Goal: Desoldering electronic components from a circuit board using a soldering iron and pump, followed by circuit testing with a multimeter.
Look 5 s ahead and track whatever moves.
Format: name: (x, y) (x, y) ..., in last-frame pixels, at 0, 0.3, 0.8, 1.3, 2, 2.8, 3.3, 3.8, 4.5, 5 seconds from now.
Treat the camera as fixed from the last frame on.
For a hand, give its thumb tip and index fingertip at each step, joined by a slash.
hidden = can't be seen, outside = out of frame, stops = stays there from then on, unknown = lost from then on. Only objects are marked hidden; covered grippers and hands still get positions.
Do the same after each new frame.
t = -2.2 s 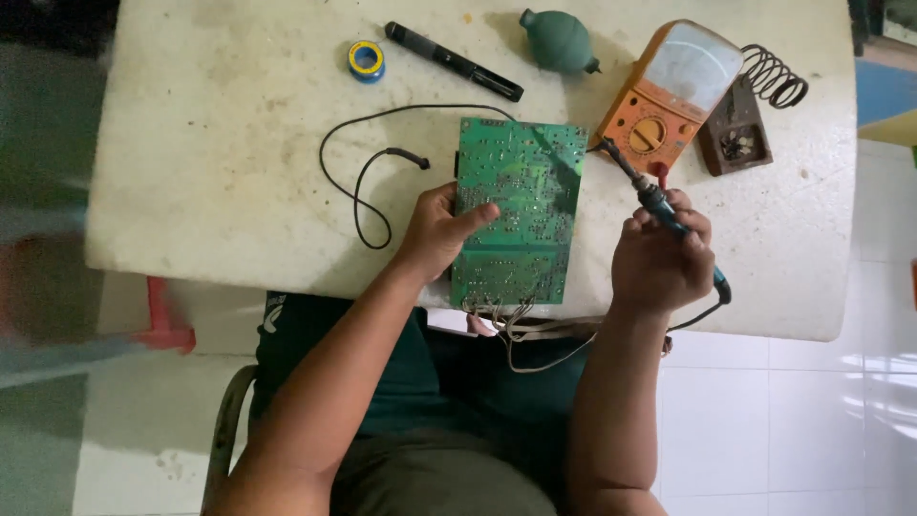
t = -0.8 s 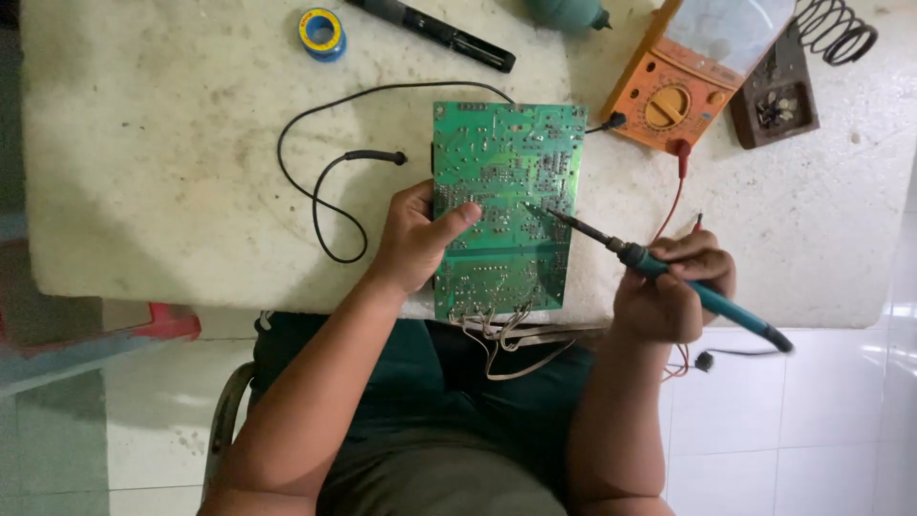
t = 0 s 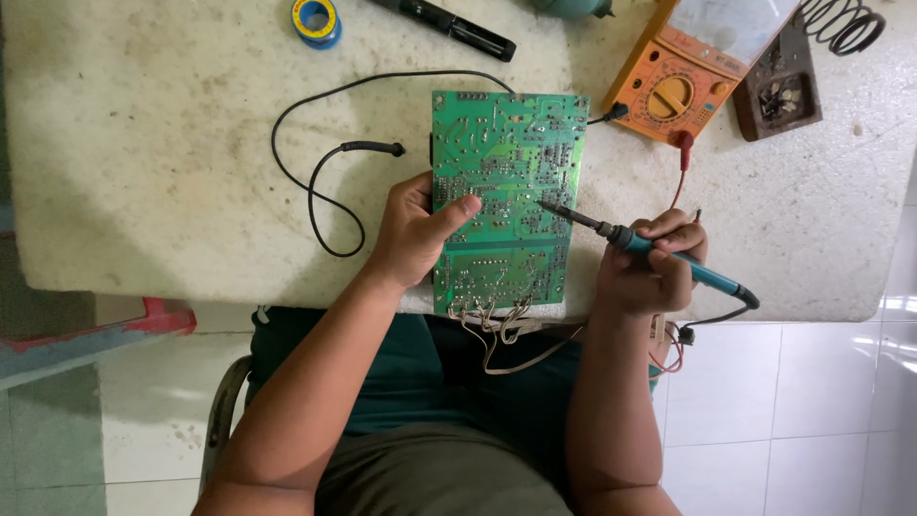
right hand: (654, 259)/(668, 255) (650, 259)/(665, 254) (649, 258)/(665, 254) (654, 257)/(668, 254) (666, 257)/(676, 257) (665, 258)/(674, 257) (663, 258)/(675, 258) (664, 257)/(676, 257) (673, 249)/(685, 249) (670, 248)/(684, 248)

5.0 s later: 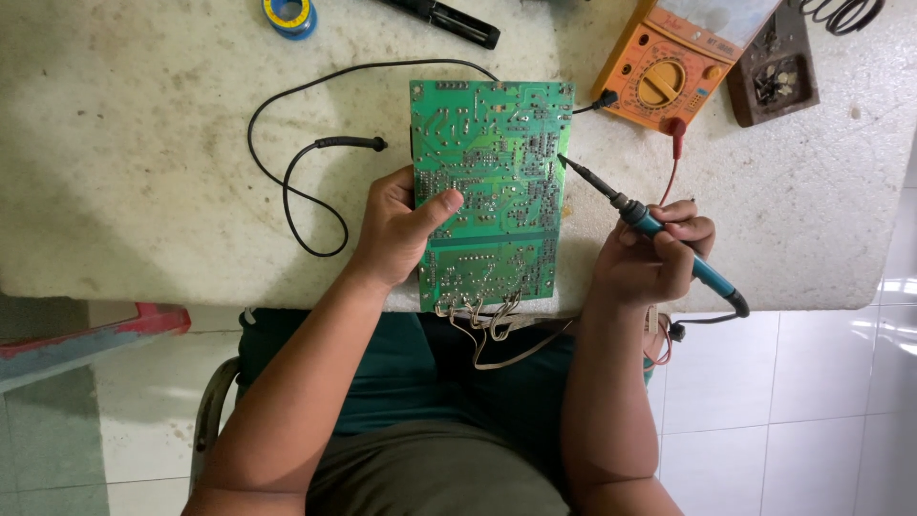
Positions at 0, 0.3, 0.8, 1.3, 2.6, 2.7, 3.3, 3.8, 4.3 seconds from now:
teal soldering iron: (649, 226) (650, 226) (650, 226) (650, 224) (625, 219) (625, 219) (625, 218) (625, 222) (692, 274)
right hand: (662, 241)/(676, 240) (662, 241)/(676, 240) (662, 240)/(676, 239) (663, 244)/(678, 235) (634, 239)/(650, 231) (633, 238)/(649, 232) (634, 237)/(649, 230) (637, 239)/(651, 232) (716, 306)/(728, 295)

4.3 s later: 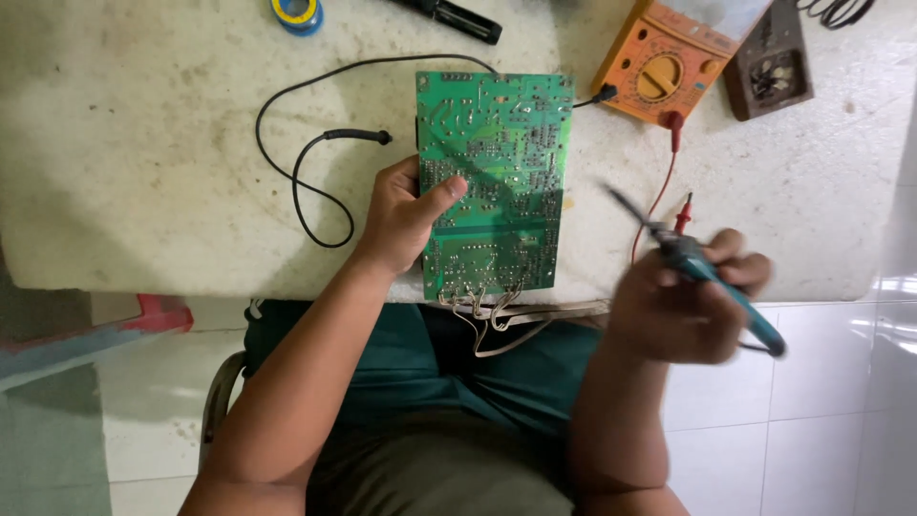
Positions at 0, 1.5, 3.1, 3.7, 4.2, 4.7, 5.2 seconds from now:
green circuit board: (493, 183) (483, 197) (500, 223) (457, 331) (457, 331) (457, 331) (511, 225)
teal soldering iron: (691, 261) (849, 46) stops
left hand: (461, 182)/(450, 193) (460, 187)/(455, 197) (528, 255)/(490, 253) unknown
right hand: (713, 292)/(726, 281) (841, 24)/(846, 36) (756, 195)/(774, 178) (751, 205)/(766, 187) (744, 201)/(764, 185) (746, 201)/(766, 186) (739, 201)/(756, 188)

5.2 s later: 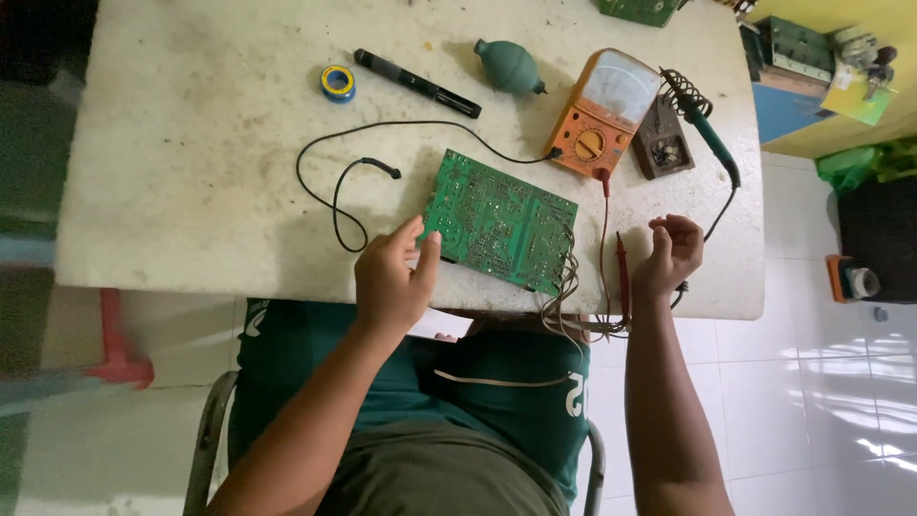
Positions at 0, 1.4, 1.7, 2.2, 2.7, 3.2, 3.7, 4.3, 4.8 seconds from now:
black multimeter probe: (381, 165) (382, 180) (380, 185) (382, 188) (386, 187) (421, 198) (507, 223) (498, 214) (486, 219)
red multimeter probe: (623, 274) (712, 311) hidden hidden hidden (621, 264) (612, 268) (606, 279) (603, 275)
left hand: (439, 238)/(421, 222) (392, 178)/(399, 173) (388, 183)/(400, 179) (389, 186)/(398, 179) (389, 182)/(397, 176) (428, 199)/(424, 191) (527, 233)/(522, 224) (509, 218)/(509, 211) (502, 226)/(499, 220)
right hand: (658, 228)/(668, 220) (697, 321)/(700, 314) (762, 347)/(750, 343) unknown

